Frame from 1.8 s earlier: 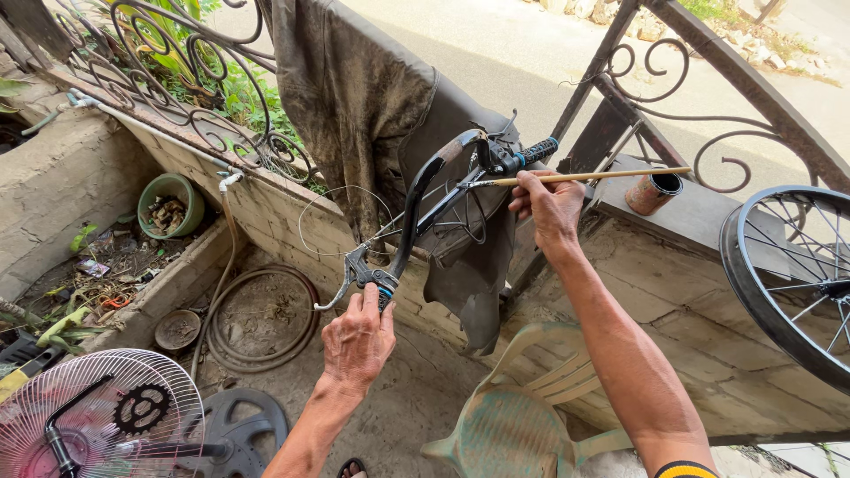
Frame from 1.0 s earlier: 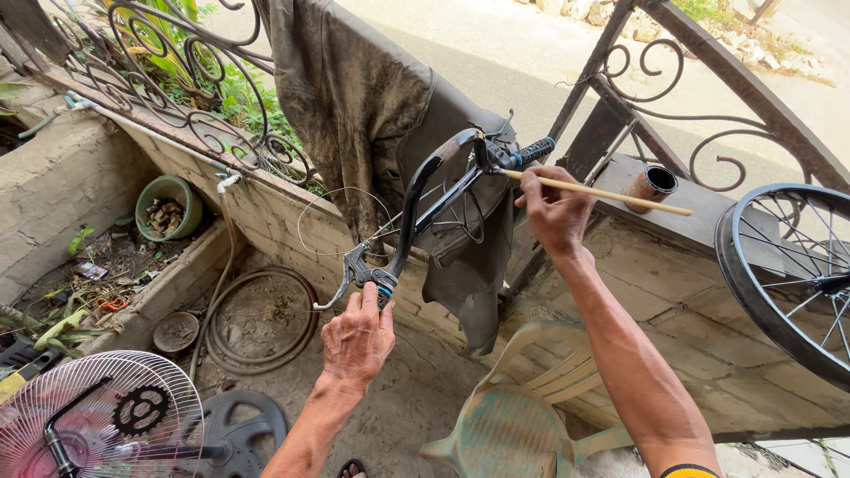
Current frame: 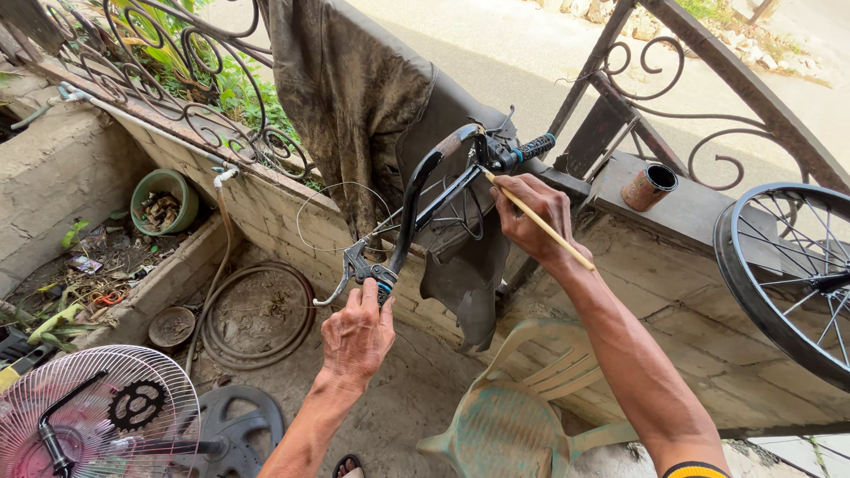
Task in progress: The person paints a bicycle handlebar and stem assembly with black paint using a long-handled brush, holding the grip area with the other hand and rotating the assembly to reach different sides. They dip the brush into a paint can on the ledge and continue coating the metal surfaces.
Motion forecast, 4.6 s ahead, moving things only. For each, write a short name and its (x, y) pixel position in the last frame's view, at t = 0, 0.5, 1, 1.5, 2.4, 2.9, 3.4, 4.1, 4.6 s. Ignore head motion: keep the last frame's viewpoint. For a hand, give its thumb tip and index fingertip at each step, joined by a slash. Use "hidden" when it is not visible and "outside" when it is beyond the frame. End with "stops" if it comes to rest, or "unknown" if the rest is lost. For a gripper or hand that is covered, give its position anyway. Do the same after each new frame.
long wooden paintbrush: (534, 216) (515, 265) (554, 236) (566, 214) (526, 258) (529, 291) (542, 251) (523, 283) (525, 300)
right hand: (494, 190)/(495, 179) (479, 231)/(477, 221) (491, 228)/(488, 222) (514, 205)/(510, 202) (487, 226)/(487, 217) (470, 264)/(469, 253) (483, 239)/(478, 234) (464, 260)/(463, 248) (465, 276)/(463, 266)

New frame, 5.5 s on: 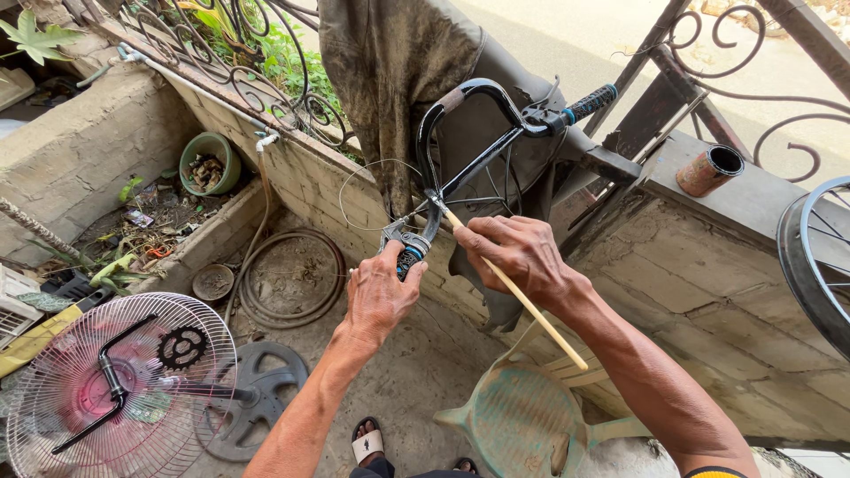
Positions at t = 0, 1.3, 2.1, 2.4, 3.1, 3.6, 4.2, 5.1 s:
long wooden paintbrush: (507, 281) (601, 180) (646, 185) outside outside outside (841, 161) (616, 181)
right hand: (471, 248)/(458, 233) (543, 172)/(541, 168) (580, 159)/(578, 153) (774, 122)/(770, 120) (802, 141)/(800, 142) outside (771, 129)/(767, 130) (553, 160)/(552, 157)

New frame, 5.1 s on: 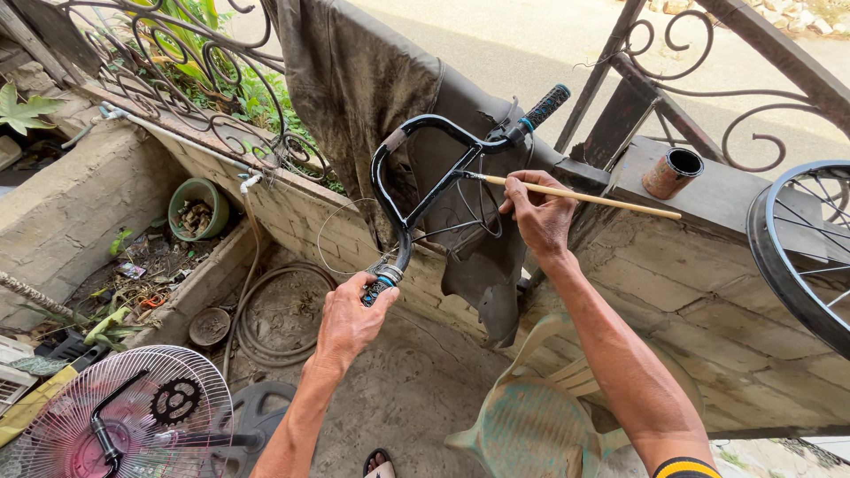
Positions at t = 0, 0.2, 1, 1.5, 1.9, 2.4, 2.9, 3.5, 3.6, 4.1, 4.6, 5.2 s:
long wooden paintbrush: (571, 194) (568, 200) (533, 237) (521, 261) (518, 246) (520, 259) (495, 300) (537, 230) (538, 226) (555, 208) (523, 250) (574, 217)
right hand: (510, 180)/(508, 178) (511, 176)/(510, 171) (492, 201)/(494, 192) (472, 225)/(473, 218) (484, 210)/(488, 200) (476, 225)/(479, 216) (449, 266)/(449, 254) (473, 222)/(471, 217) (478, 215)/(475, 211) (501, 190)/(499, 187) (479, 212)/(481, 205) (528, 183)/(529, 176)

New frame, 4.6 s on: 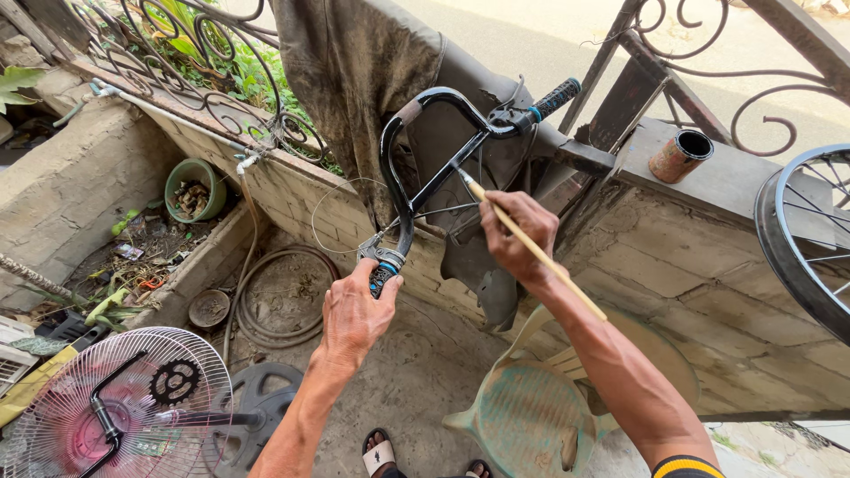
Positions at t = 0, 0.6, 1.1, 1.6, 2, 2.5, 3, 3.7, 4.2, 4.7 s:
long wooden paintbrush: (527, 240) (580, 207) (577, 218) (547, 223) (503, 216) (497, 215) (546, 249) (492, 315) (486, 304) (453, 316)
right hand: (483, 200)/(485, 194) (534, 171)/(536, 164) (529, 182)/(533, 172) (495, 188)/(496, 175) (459, 180)/(462, 166) (453, 182)/(456, 166) (482, 219)/(479, 211) (444, 270)/(433, 260) (441, 261)/(430, 249) (424, 276)/(413, 260)

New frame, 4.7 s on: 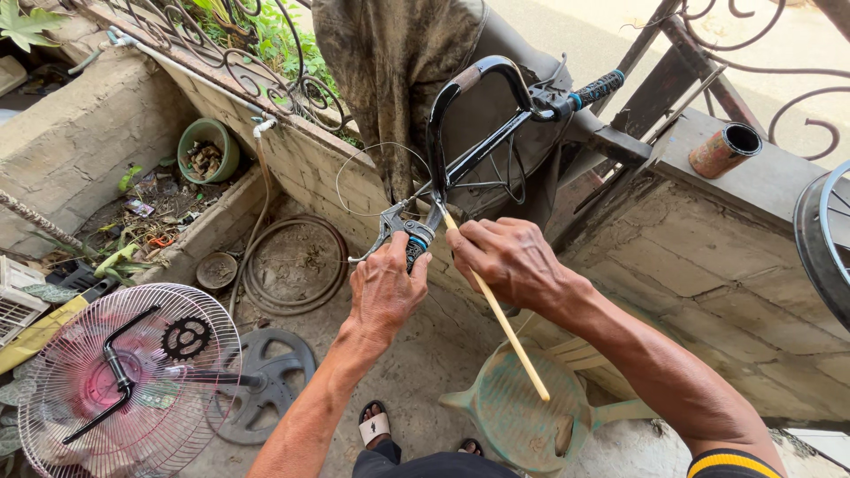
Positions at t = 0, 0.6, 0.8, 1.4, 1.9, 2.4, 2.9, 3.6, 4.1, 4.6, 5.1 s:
black bicycle handlebar: (479, 153) (484, 151) (489, 153) (489, 154) (485, 154) (485, 153) (484, 147) (444, 133) (467, 130) (476, 137) (475, 137)
long wooden paintbrush: (490, 297) (546, 289) (561, 293) outside outside outside outside (731, 201) (535, 255) (538, 261) (563, 219)
left hand: (428, 256)/(405, 252) (430, 255)/(409, 252) (431, 256)/(411, 250) (431, 256)/(411, 244) (428, 258)/(407, 245) (427, 259)/(406, 246) (425, 253)/(405, 242) (378, 234)/(364, 222) (404, 229)/(387, 219) (408, 239)/(394, 229) (409, 239)/(402, 239)
right hand: (462, 255)/(453, 238) (494, 248)/(491, 235) (500, 248)/(501, 236) (788, 164)/(781, 160) (828, 122)/(817, 125) outside/(839, 118) outside (708, 165)/(695, 162) (482, 214)/(482, 201) (491, 214)/(492, 204) (536, 176)/(545, 162)

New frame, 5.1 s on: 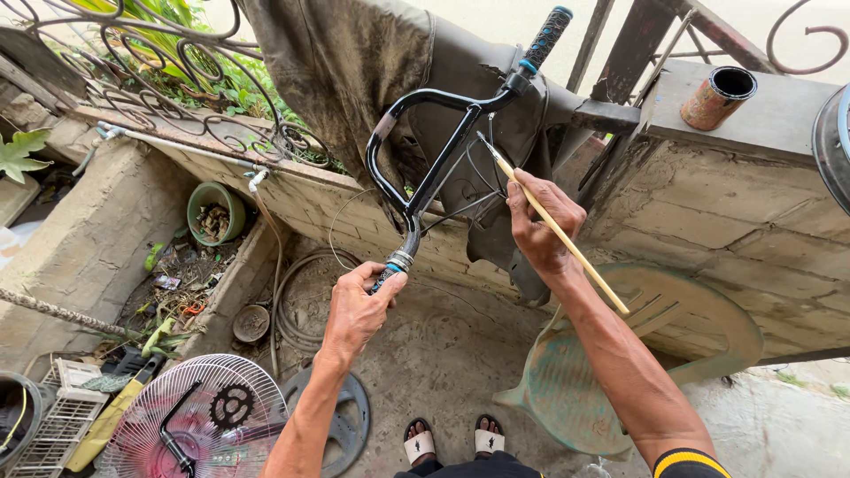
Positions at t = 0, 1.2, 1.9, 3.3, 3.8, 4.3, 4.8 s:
long wooden paintbrush: (551, 222) (539, 187) (530, 186) (520, 177) (513, 179) (536, 174) (543, 165)
left hand: (402, 277)/(397, 277) (386, 259)/(390, 267) (382, 258)/(388, 271) stops
right hand: (513, 185)/(519, 169) (504, 151)/(507, 140) (501, 150)/(506, 134) (492, 139)/(494, 122) (485, 141)/(487, 127) (496, 140)/(497, 129) (511, 130)/(516, 117)

